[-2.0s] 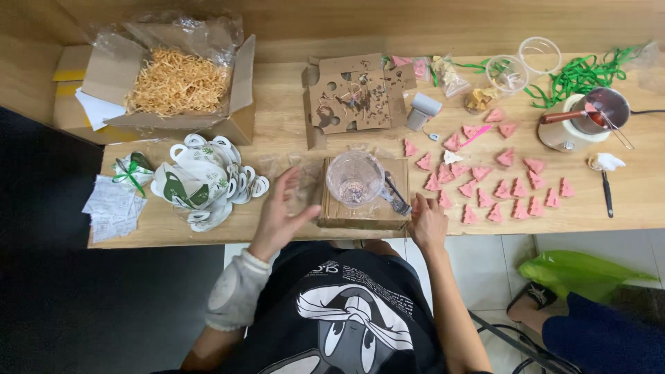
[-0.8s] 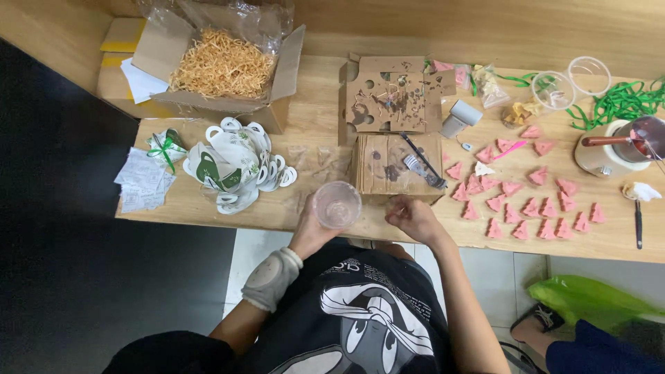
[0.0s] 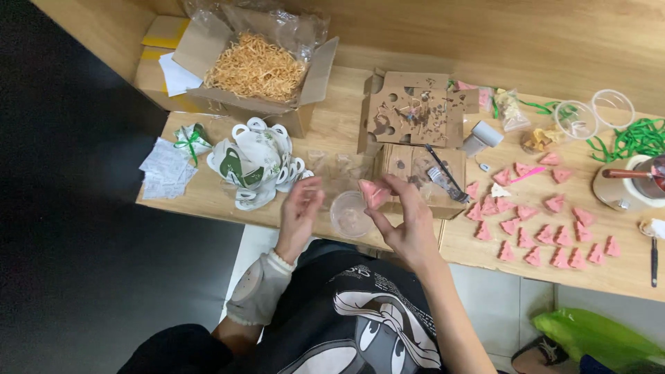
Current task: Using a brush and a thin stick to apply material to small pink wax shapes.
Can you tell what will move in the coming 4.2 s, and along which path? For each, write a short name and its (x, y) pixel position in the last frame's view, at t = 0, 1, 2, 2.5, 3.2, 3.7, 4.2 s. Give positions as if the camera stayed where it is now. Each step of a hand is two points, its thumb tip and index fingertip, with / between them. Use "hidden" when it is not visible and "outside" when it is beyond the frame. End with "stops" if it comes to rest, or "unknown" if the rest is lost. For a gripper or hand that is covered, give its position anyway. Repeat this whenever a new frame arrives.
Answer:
pink wax tree in clear mold: (373, 192) (351, 198) (372, 202) (348, 198) (356, 201) (364, 201) (358, 199)
thin wooden stick: hidden hidden hidden (440, 238) (449, 235) (471, 260) (456, 230)
left hand: (321, 194)/(322, 179) (332, 182)/(358, 184) (350, 190)/(377, 188) (330, 189)/(349, 185) (339, 194)/(359, 190) (346, 193)/(369, 186) (346, 171)/(376, 183)
right hand: (368, 212)/(386, 176) (394, 212)/(396, 206) (378, 225)/(382, 204) (436, 251)/(443, 255) (440, 243)/(449, 251) (477, 262)/(474, 249) (400, 201)/(399, 197)

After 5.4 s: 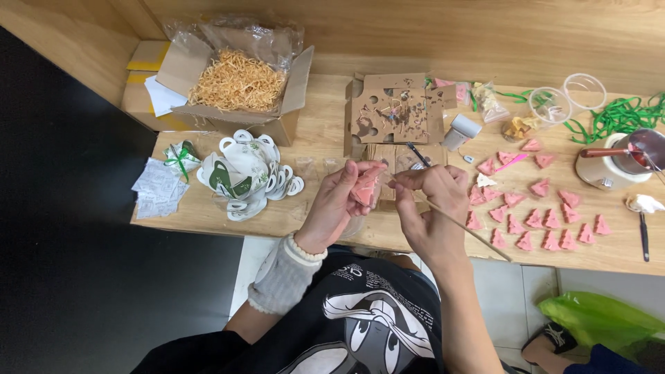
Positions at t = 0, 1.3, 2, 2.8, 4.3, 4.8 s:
thin wooden stick: (449, 218) (450, 228) (450, 236) (477, 154) (467, 186) (468, 197)
left hand: (348, 163)/(384, 169) (366, 169)/(389, 163) (368, 170)/(390, 165) (348, 153)/(382, 180) (361, 145)/(384, 172) (368, 153)/(392, 186)
right hand: (401, 191)/(401, 191) (399, 191)/(404, 193) (399, 193)/(402, 192) (414, 169)/(407, 167) (406, 182)/(406, 181) (406, 181)/(407, 186)

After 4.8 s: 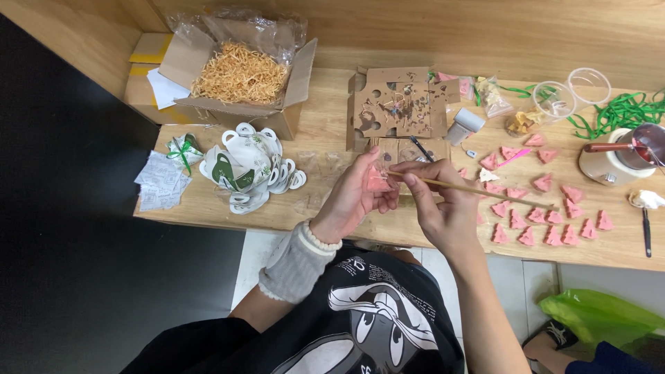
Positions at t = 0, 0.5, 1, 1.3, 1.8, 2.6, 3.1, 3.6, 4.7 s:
thin wooden stick: (471, 190) (461, 190) (465, 192) (465, 195) (469, 202) (459, 191) (461, 189) (459, 198) (430, 215)
left hand: (371, 147)/(394, 180) (372, 149)/(388, 173) (375, 149)/(392, 175) (376, 150)/(395, 178) (377, 147)/(394, 180) (381, 153)/(399, 174) (380, 155)/(396, 178) (379, 155)/(397, 174) (364, 152)/(380, 157)
right hand: (409, 175)/(410, 179) (401, 179)/(398, 176) (403, 180)/(402, 178) (404, 182)/(404, 181) (407, 182)/(410, 183) (401, 173)/(403, 175) (400, 178)/(401, 179) (403, 178)/(404, 180) (375, 182)/(376, 172)

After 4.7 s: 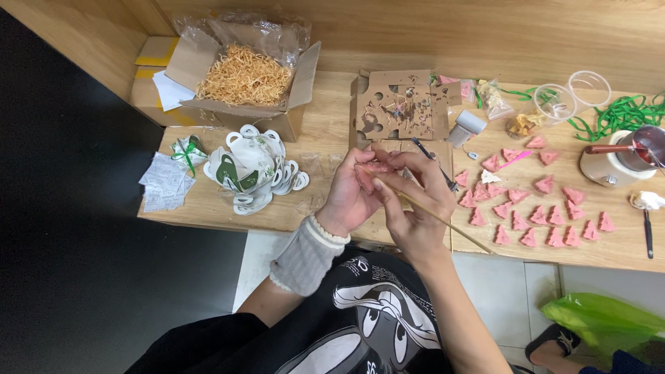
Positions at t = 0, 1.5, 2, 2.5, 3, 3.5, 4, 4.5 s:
pink wax tree in clear mold: (371, 175) (403, 150) (399, 153) (392, 157) stops
thin wooden stick: (433, 215) (512, 210) (473, 215) (464, 216) (451, 227) (472, 214) (467, 215) (464, 221)
left hand: (367, 152)/(383, 157) (398, 130)/(416, 118) (389, 126)/(404, 115) (385, 132)/(396, 122) (380, 134)/(391, 124) (384, 135)/(395, 125) stops
right hand: (378, 182)/(380, 172) (444, 179)/(449, 172) (427, 183)/(431, 191) (413, 185)/(418, 194) (408, 186)/(416, 195) (419, 181)/(425, 189) stops

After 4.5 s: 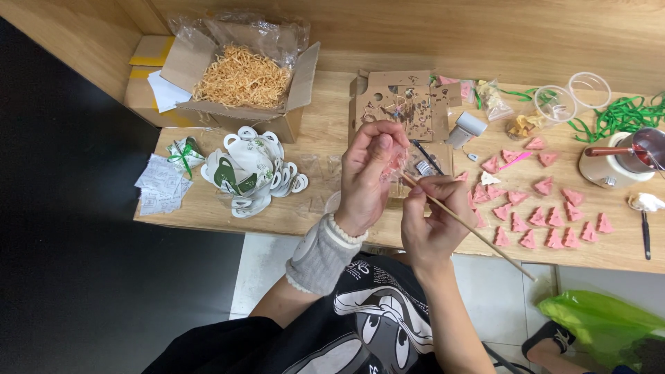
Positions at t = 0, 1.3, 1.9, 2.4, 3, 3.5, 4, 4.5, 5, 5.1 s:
pink wax tree in clear mold: (394, 163) (397, 166) (395, 165) (377, 156) (327, 183) (349, 211) (347, 210) (353, 211) (349, 216) (346, 220)
thin wooden stick: (468, 226) (457, 229) (468, 232) (482, 232) (406, 158) (406, 165) stops
small flat brush with clear handle: (429, 170) (429, 170) (429, 170) (429, 170) (429, 170) (429, 170) (440, 181) (407, 215) (388, 216) (369, 219)
left hand: (387, 140)/(396, 129) (395, 142)/(405, 131) (387, 138)/(401, 130) (365, 132)/(379, 127) (324, 185)/(323, 161) (351, 228)/(358, 194) (353, 227)/(351, 199) (351, 227)/(344, 188) (348, 229)/(341, 197) (349, 230)/(343, 198)
right hand: (418, 184)/(425, 191) (417, 181)/(426, 189) (425, 182)/(433, 191) (428, 190)/(427, 192) (403, 171)/(417, 175) (394, 207)/(400, 207) (451, 188)/(466, 206) (403, 208)/(405, 218) (392, 209)/(396, 220) (386, 208)/(392, 218)

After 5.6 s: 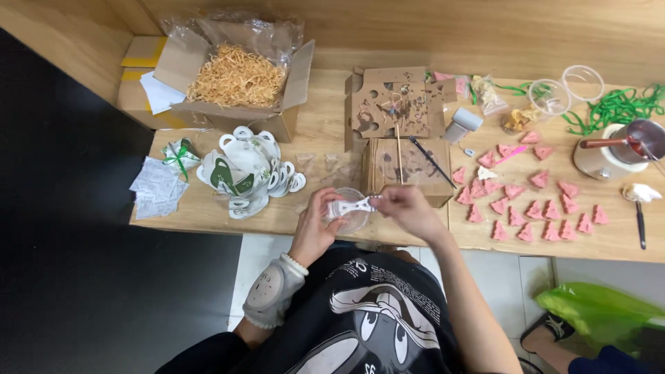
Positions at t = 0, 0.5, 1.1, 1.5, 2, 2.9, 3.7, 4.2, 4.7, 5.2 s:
pink wax tree in clear mold: (335, 211) (335, 204) (346, 198) (347, 184) (337, 197) (352, 191) (355, 174) (357, 181) stops
small flat brush with clear handle: (352, 207) (368, 201) (387, 195) (385, 185) (364, 188) (392, 166) stops
left hand: (344, 220)/(332, 189) (338, 217)/(329, 185) (344, 209)/(337, 187) (348, 196)/(336, 166) (342, 210)/(329, 177) (348, 191)/(353, 186) (350, 178)/(350, 169) (346, 173)/(350, 166) (343, 171)/(350, 167) (350, 177)/(350, 174)
right hand: (374, 202)/(375, 207) (394, 195)/(402, 200) (410, 193)/(415, 199) (415, 182)/(419, 188) (393, 182)/(395, 185) (361, 192)/(358, 182) (367, 186)/(367, 178) (366, 190)/(365, 179) (363, 188)/(369, 176) (359, 188)/(360, 179)

